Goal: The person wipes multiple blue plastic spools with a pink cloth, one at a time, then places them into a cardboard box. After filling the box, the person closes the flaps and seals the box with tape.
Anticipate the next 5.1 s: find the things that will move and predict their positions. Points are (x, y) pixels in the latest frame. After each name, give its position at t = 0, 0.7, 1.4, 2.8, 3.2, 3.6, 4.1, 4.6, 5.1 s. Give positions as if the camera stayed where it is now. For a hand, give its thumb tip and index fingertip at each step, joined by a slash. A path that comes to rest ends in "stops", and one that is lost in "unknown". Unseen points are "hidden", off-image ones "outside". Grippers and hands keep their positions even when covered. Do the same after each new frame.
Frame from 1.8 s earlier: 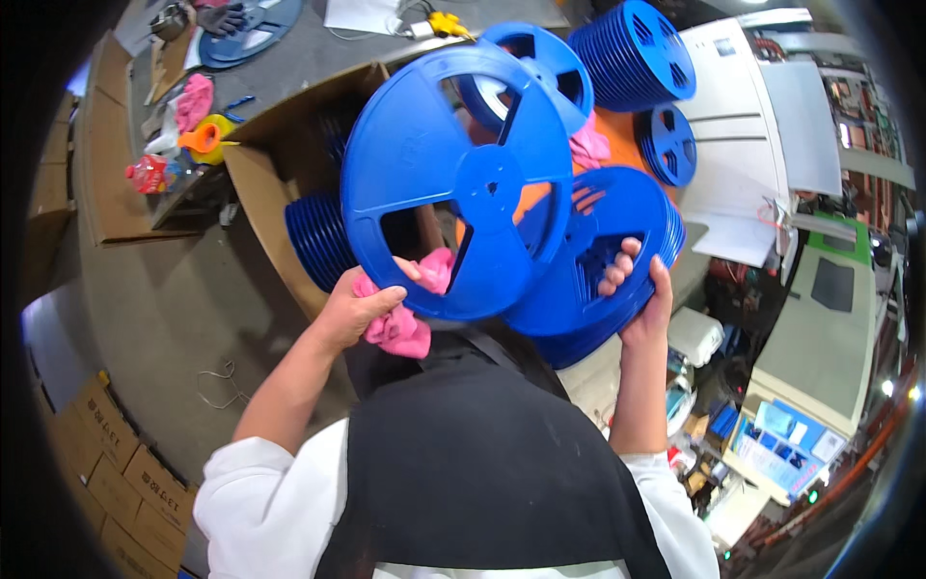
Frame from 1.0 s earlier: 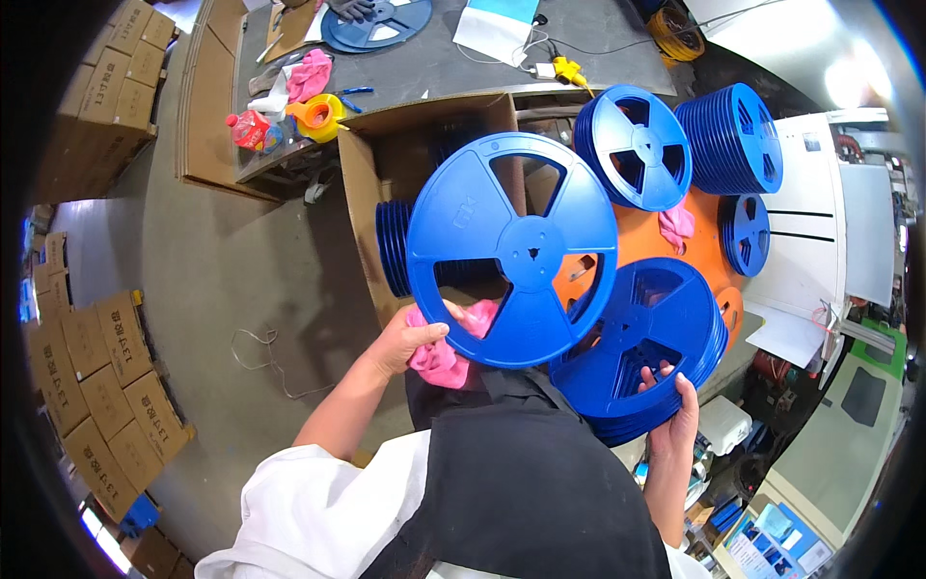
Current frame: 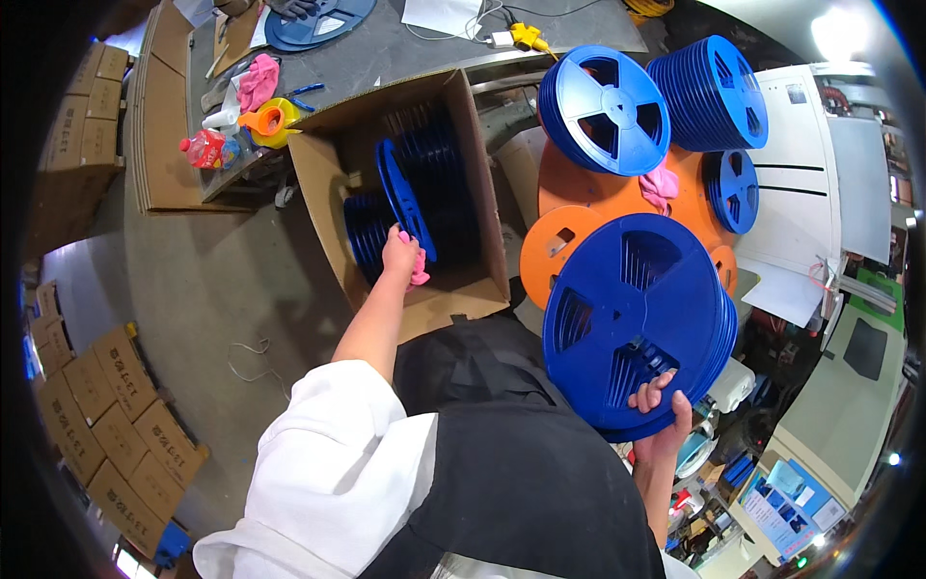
pink cloth: (418, 266) (633, 345) (533, 241) (431, 363) (421, 335) (406, 256) (421, 240) (600, 281) (447, 279)
stack of blue spools: (638, 324) (600, 319) (598, 335) (642, 336) (635, 339) (624, 327) (636, 324) (591, 320) (607, 331)
blue plastic spool: hidden (600, 319) (595, 333) (499, 241) (406, 223) (371, 186) (408, 183) hidden hidden
blue plastic spool: hidden hidden hidden hidden hidden hidden hidden (592, 318) (609, 327)
left hand: (414, 239)/(406, 224) (641, 407)/(677, 381) (522, 282)/(547, 262) (426, 338)/(441, 314) (393, 307)/(395, 288) (382, 236)/(379, 226) (415, 231)/(409, 213) (626, 347)/(656, 321) (449, 282)/(475, 248)
right hand: (681, 393)/(665, 380) (715, 395)/(677, 397) (711, 401)/(670, 403) (699, 346)/(676, 345) (702, 350)/(676, 352) (688, 370)/(660, 361) (710, 394)/(683, 373) (708, 394)/(676, 390) (709, 401)/(682, 390)

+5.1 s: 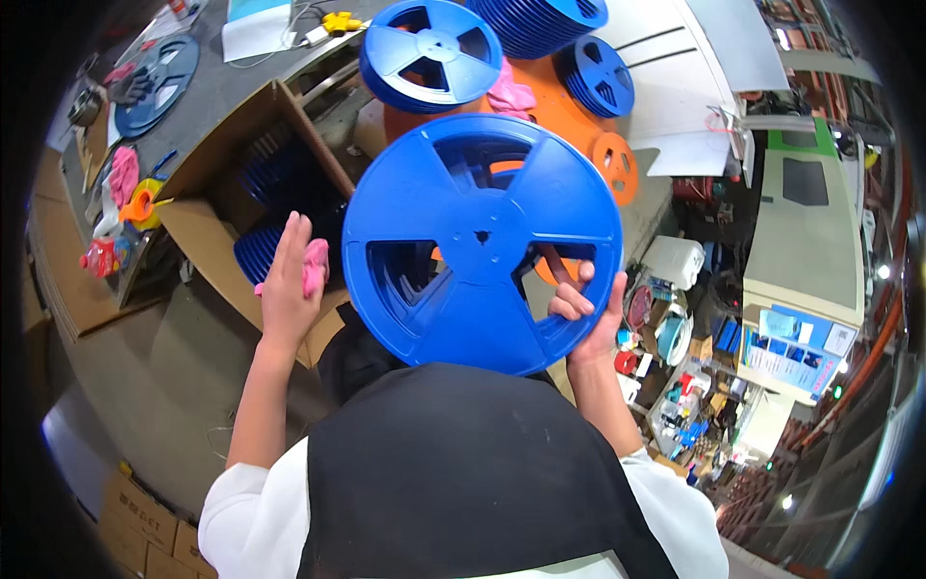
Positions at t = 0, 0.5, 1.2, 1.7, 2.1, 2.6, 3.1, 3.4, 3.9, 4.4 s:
pink cloth: (311, 266) (279, 291) (320, 363) (297, 295) (318, 284) (332, 156) (412, 250) (306, 269) (425, 210) (411, 273)
stack of blue spools: (483, 246) (537, 196) (492, 229) (487, 240) (497, 247) (479, 232) (466, 254) (472, 252) (458, 251) (461, 256)
blue plastic spool: (483, 242) (444, 212) (319, 219) (230, 241) (262, 225) hidden hidden hidden hidden hidden
blue plastic spool: hidden hidden hidden hidden hidden (483, 232) (466, 252) (470, 249) (457, 248) (460, 253)
left hand: (318, 269)/(320, 226) (338, 296)/(346, 273) (299, 338)/(307, 319) (268, 278)/(263, 275) (295, 259)/(286, 255) (346, 199)/(327, 154) (437, 318)/(454, 283) (325, 277)/(334, 231) (476, 271)/(499, 235) (442, 334)/(467, 304)
right hand: (631, 271)/(592, 271) (616, 207)/(565, 204) (592, 224)/(555, 229) (588, 234)/(552, 240) (601, 252)/(563, 255) (633, 264)/(594, 275) (618, 274)/(579, 294) (621, 272)/(584, 291) (617, 253)/(570, 283) (607, 245)/(568, 275)

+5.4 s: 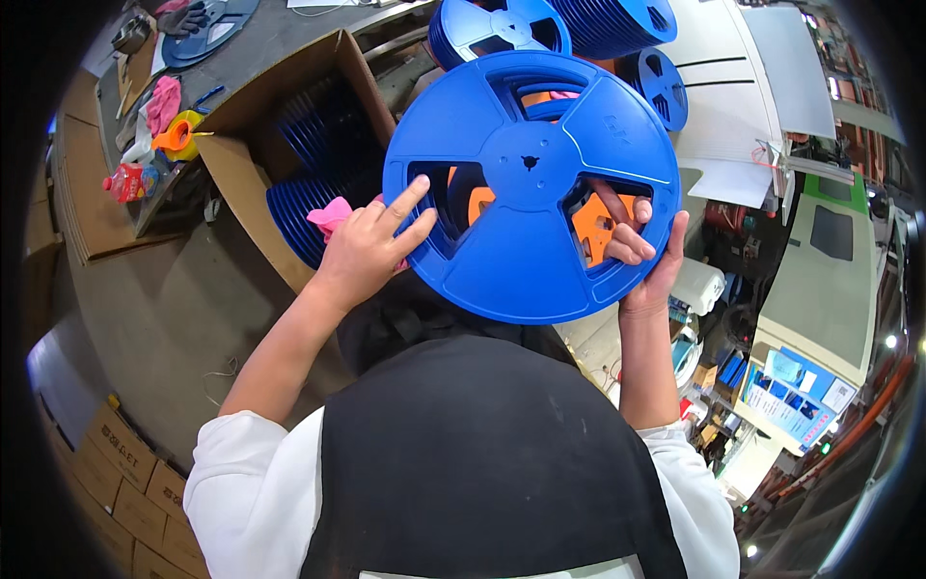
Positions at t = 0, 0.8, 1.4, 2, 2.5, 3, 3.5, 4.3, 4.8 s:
pink cloth: (333, 217) (360, 312) (328, 265) (336, 235) (403, 145) (495, 200) (347, 235) (357, 313) (357, 315)
stack of blue spools: (531, 188) (569, 206) (542, 217) (541, 214) (505, 207) (512, 217) (521, 206) (582, 207) (538, 213)
blue plastic spool: (530, 177) (399, 151) (266, 189) (300, 181) hidden hidden hidden hidden hidden
blue plastic spool: hidden hidden hidden hidden (505, 201) (512, 213) (522, 196) (408, 164) (355, 181)
left hand: (399, 241)/(430, 217) (340, 276)/(354, 258) (291, 239)/(290, 232) (327, 211)/(311, 199) (466, 186)/(467, 135) (513, 268)/(550, 236) (354, 236)/(375, 189) (337, 277)/(354, 260) (325, 281)/(335, 266)
right hand: (690, 208)/(648, 208) (668, 222)/(632, 218) (640, 223)/(602, 223) (658, 243)/(617, 241) (669, 253)/(624, 270) (661, 252)/(610, 276) (672, 237)/(631, 249) (664, 210)/(617, 207) (638, 210)/(594, 212)

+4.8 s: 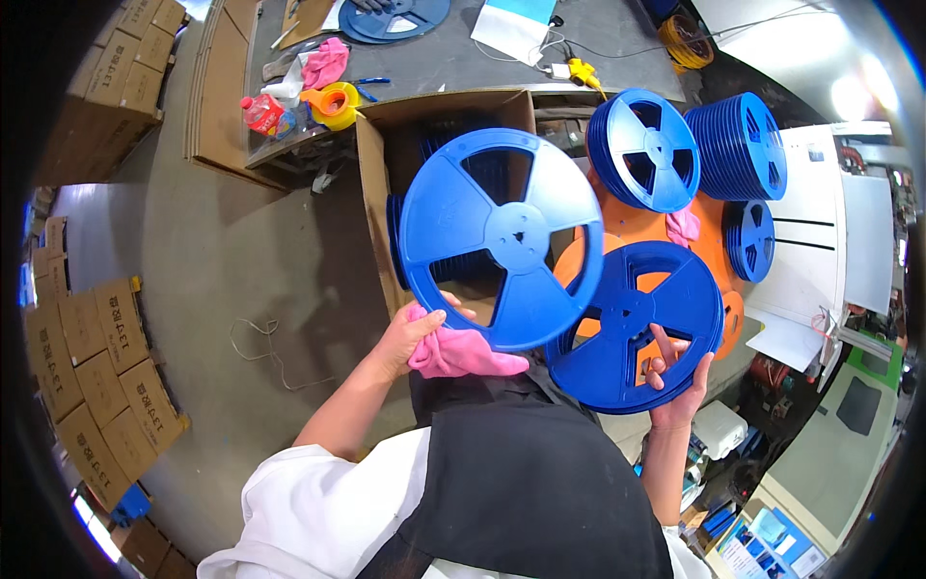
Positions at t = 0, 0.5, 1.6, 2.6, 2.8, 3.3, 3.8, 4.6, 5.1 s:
pink cloth: (457, 352) (424, 273) (643, 314) (489, 257) (491, 311) (456, 355) (446, 306) (478, 208) (609, 270)
blue plastic spool: (505, 239) (402, 196) hidden hidden hidden hidden hidden hidden hidden
blue plastic spool: hidden hidden (622, 323) (645, 304) (627, 285) (551, 255) (419, 210) hidden hidden
blue plastic spool: hidden hidden hidden hidden (686, 337) (659, 348) (652, 336) (632, 298) (597, 309)
left hand: (444, 312)/(455, 301) (408, 244)/(406, 238) (650, 364)/(688, 342) (519, 297)/(547, 290) (508, 310)/(526, 295) (464, 326)/(474, 313) (425, 267)/(424, 259) (478, 207)/(473, 181) (613, 330)/(640, 303)
right hand: (713, 351)/(681, 342) (704, 365)/(670, 355) (718, 399)/(680, 406) (753, 361)/(714, 338) (746, 352)/(706, 336) (714, 359)/(682, 360) (708, 355)/(678, 352) (720, 365)/(694, 372) (699, 360)/(671, 380)

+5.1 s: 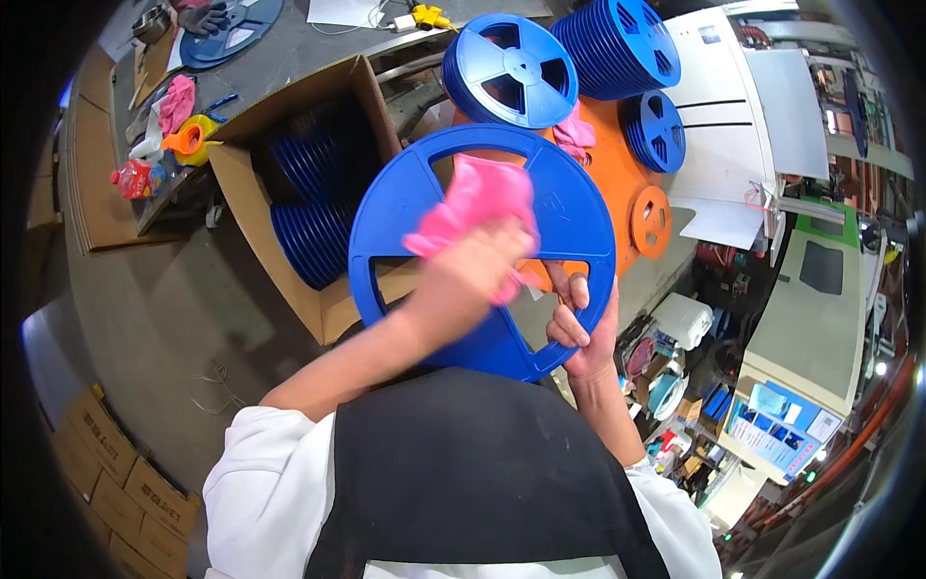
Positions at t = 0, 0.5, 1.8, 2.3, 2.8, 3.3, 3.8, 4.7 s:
pink cloth: (477, 210) (359, 202) (353, 343) (306, 268) (335, 257) (347, 331) (384, 366) (384, 163)
stack of blue spools: (511, 72) (511, 72) (511, 72) (511, 72) (511, 72) (511, 72) (518, 74) (451, 227)
blue plastic spool: (483, 253) (499, 251) (388, 223) (262, 204) (290, 195) hidden hidden hidden
left hand: (503, 271)/(523, 235) (371, 244)/(388, 214) (333, 313)/(343, 303) (285, 250)/(283, 252) (310, 241)/(302, 233) (349, 333)/(355, 338) (390, 381)/(385, 377) (441, 217)/(446, 171)
right hand: (617, 274)/(589, 304) (628, 276)/(605, 304) (585, 262)/(555, 263) (578, 267)/(550, 271) (579, 280)/(550, 282) (501, 175)/(520, 159) (466, 127)/(481, 106) (627, 229)/(578, 236)

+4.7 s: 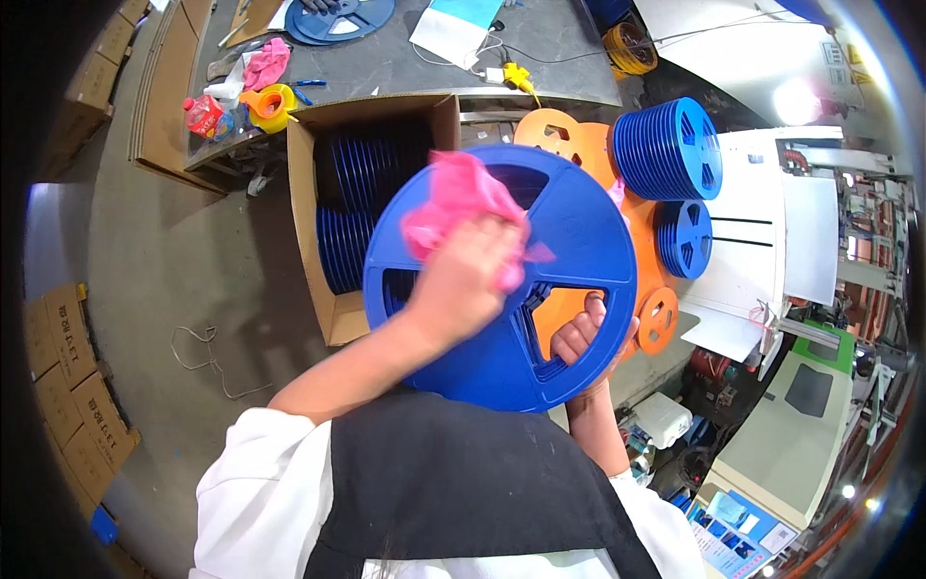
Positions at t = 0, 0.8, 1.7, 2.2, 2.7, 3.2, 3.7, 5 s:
pink cloth: (463, 207) (371, 248) (393, 351) (377, 365) (377, 359) (343, 273) (352, 271) (399, 240)
stack of blue spools: (501, 279) (547, 304) (573, 298) (574, 311) (564, 309) (568, 312) (570, 313) (544, 305)
blue plastic spool: (501, 276) (544, 295) (463, 221) (434, 235) (410, 238) (316, 194) (327, 200) hidden
left hand: (497, 269)/(514, 232) (368, 282)/(383, 246) (387, 331)/(392, 314) (364, 335)/(374, 318) (357, 327)/(364, 312) (326, 247)/(321, 241) (337, 251)/(325, 239) (397, 241)/(413, 210)
right hand: (644, 320)/(603, 316) (668, 357)/(634, 360) (632, 292)/(596, 289) (624, 323)/(595, 321) (632, 335)/(598, 332) (630, 345)/(597, 342) (639, 350)/(604, 344) (655, 367)/(625, 367)

